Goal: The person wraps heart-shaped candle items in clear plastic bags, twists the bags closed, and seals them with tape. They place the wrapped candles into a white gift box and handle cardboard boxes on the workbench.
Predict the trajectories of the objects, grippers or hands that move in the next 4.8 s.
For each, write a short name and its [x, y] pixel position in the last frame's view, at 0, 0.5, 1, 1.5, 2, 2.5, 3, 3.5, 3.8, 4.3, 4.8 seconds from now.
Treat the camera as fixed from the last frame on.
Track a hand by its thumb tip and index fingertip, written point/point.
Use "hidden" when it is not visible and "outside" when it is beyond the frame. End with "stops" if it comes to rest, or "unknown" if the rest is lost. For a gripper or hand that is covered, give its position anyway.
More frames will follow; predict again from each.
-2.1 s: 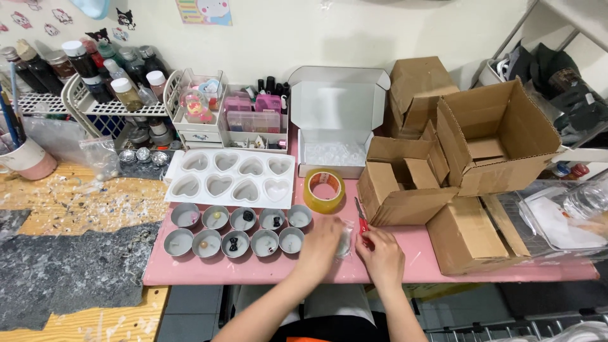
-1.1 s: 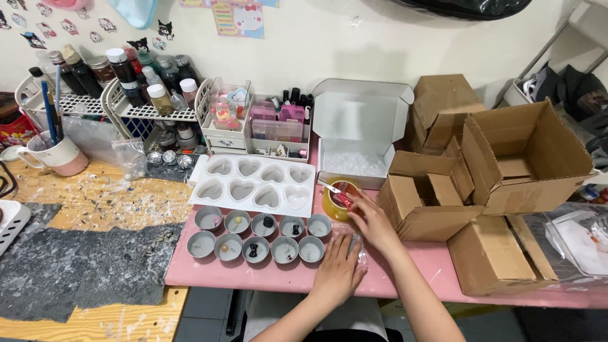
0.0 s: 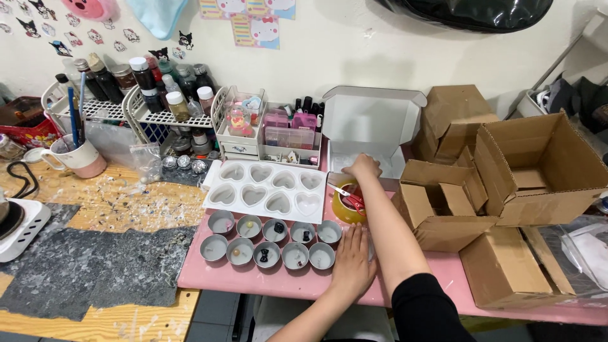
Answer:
clear printed plastic bag: hidden [351, 161] [347, 155] [347, 157] [356, 164] [346, 149] [341, 176] [340, 191] [341, 193] [345, 193] [349, 187]
left hand: [375, 259]/[362, 229] [375, 257]/[364, 230] [347, 178]/[332, 163] [345, 158]/[330, 148] [354, 189]/[353, 166] [339, 140]/[340, 139] [326, 162]/[328, 159] [327, 171]/[332, 172] [331, 165]/[336, 166] [339, 180]/[344, 177] [335, 185]/[339, 175]
right hand: [343, 170]/[359, 160] [357, 163]/[361, 158] [354, 150]/[361, 154] [358, 154]/[361, 150] [373, 153]/[371, 149] [355, 162]/[364, 152] [351, 180]/[349, 175] [348, 190]/[345, 184] [346, 193]/[343, 177] [361, 186]/[350, 184] [384, 182]/[373, 173]

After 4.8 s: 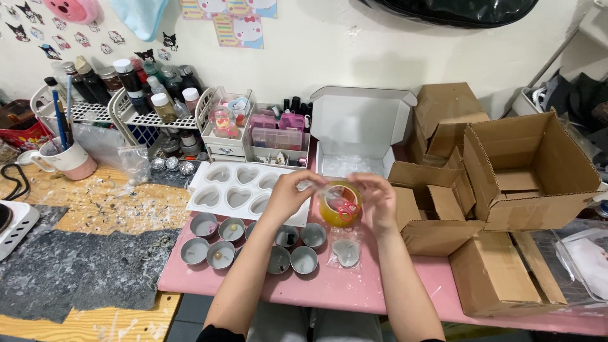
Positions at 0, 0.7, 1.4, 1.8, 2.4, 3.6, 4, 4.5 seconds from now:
gray heart candle: [300, 182] [300, 182] [300, 182] [300, 182] [300, 182] [289, 173] [287, 169] [286, 175]
left hand: [320, 190]/[325, 180] [292, 189]/[290, 179] [279, 205]/[273, 188] [279, 205]/[270, 191] [296, 202]/[285, 179] [290, 185]/[279, 158] [290, 167]/[273, 168] [283, 171]/[281, 179]
right hand: [369, 188]/[358, 178] [358, 190]/[365, 171] [305, 201]/[304, 196] [305, 190]/[311, 194] [301, 179]/[308, 181] [298, 165]/[303, 165] stops

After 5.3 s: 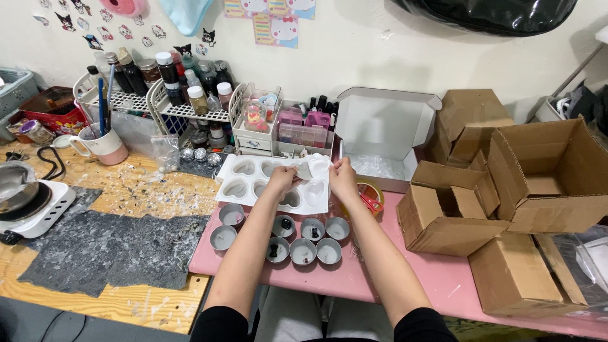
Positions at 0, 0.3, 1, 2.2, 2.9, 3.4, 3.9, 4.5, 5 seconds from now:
clear printed plastic bag: hidden hidden hidden [324, 206] [379, 193] [362, 190] [360, 195] [348, 211] [353, 206]
gray heart candle: [302, 171] [304, 174] [302, 162] [303, 165] [341, 182] [361, 177] [363, 182] [363, 192] [366, 192]
left hand: [295, 166]/[300, 170] [305, 169]/[302, 177] [294, 158]/[292, 160] [307, 168]/[302, 167] [337, 180]/[336, 177] [353, 185]/[358, 173] [364, 199]/[369, 184] [353, 186]/[349, 175] [349, 192]/[352, 176]
right hand: [330, 166]/[337, 165] [312, 166]/[321, 167] [333, 164]/[323, 158] [336, 198]/[333, 194] [390, 188]/[390, 183] [373, 192]/[370, 186] [370, 194]/[367, 183] [370, 194]/[366, 188] [371, 195]/[370, 190]

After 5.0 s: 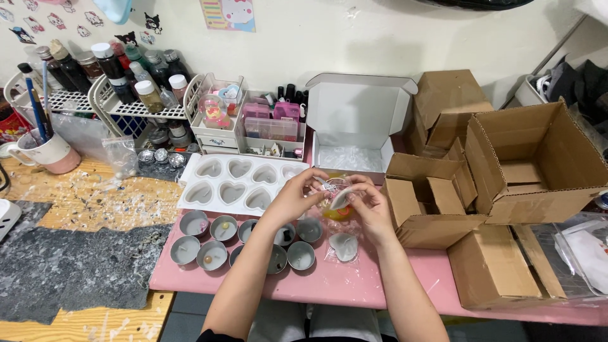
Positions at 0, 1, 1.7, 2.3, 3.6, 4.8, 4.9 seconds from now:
clear printed plastic bag: [331, 211] [330, 220] [335, 228] [335, 227] [334, 210] stops
gray heart candle: [342, 198] [348, 193] [348, 191] [343, 203] [333, 211] [328, 210] [327, 211]
left hand: [325, 197]/[327, 179] [327, 195]/[320, 183] [332, 209]/[334, 206] [332, 211]/[333, 209] [329, 191]/[331, 191] [326, 186]/[331, 186] [325, 188]/[331, 188]
right hand: [349, 197]/[348, 193] [360, 192]/[362, 184] [356, 190]/[360, 182] [351, 198]/[351, 194] [344, 203]/[348, 188] [339, 213]/[346, 191] [338, 215]/[343, 192]

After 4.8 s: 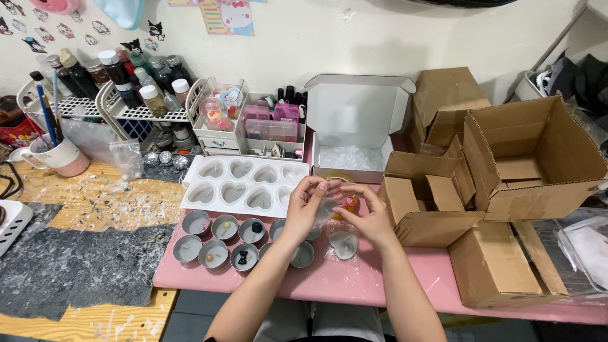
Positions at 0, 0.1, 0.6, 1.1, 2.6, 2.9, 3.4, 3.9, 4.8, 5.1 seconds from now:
clear printed plastic bag: [329, 205] [329, 205] [327, 204] [330, 205] [336, 211] [338, 210] [380, 243] [370, 243] [368, 250] [366, 253]
gray heart candle: [326, 208] [325, 209] [325, 209] [328, 209] [336, 213] [338, 213] [382, 244] [371, 246] [369, 251] [368, 253]
left hand: [323, 184]/[328, 184] [323, 187]/[329, 186] [313, 181]/[321, 181] [318, 189]/[325, 183] [327, 200]/[327, 195] [332, 199]/[323, 183] [358, 253]/[356, 227] [372, 274]/[345, 237] [348, 287]/[344, 258] [295, 283]/[295, 262]
right hand: [337, 211]/[343, 189] [335, 213]/[340, 190] [345, 207]/[344, 198] [349, 200]/[345, 196] [350, 200]/[351, 193] [353, 198]/[355, 189] [388, 247]/[398, 232] [375, 246]/[389, 234] [355, 262]/[353, 240] [301, 276]/[316, 225]

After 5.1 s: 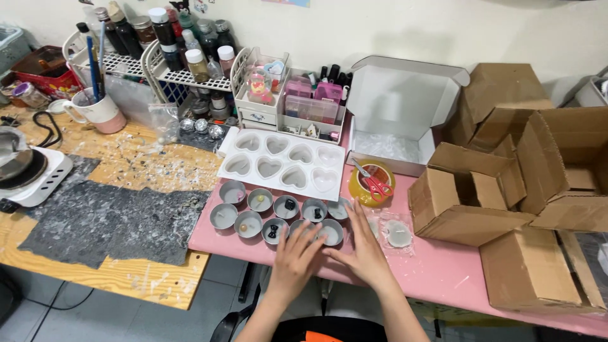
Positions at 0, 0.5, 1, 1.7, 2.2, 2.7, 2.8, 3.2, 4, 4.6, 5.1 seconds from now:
clear printed plastic bag: hidden hidden hidden hidden hidden hidden hidden [370, 144] [370, 134] [370, 173] [373, 191]
left hand: [321, 256]/[324, 236] [309, 249]/[310, 227] [313, 239]/[311, 212] [334, 232]/[325, 207] [338, 228]/[326, 202] [348, 205]/[335, 186] [361, 189]/[350, 174] [368, 169]/[360, 157] [355, 136]/[351, 130] [358, 182]/[361, 173] [363, 194]/[370, 184]
right hand: [327, 250]/[348, 204] [323, 240]/[339, 202] [320, 245]/[334, 202] [323, 255]/[342, 222] [369, 190]/[373, 180] [381, 157]/[384, 150] [381, 142]/[384, 133] [370, 156]/[387, 140] [375, 144]/[391, 124] [390, 171]/[390, 168] [386, 184]/[384, 177]

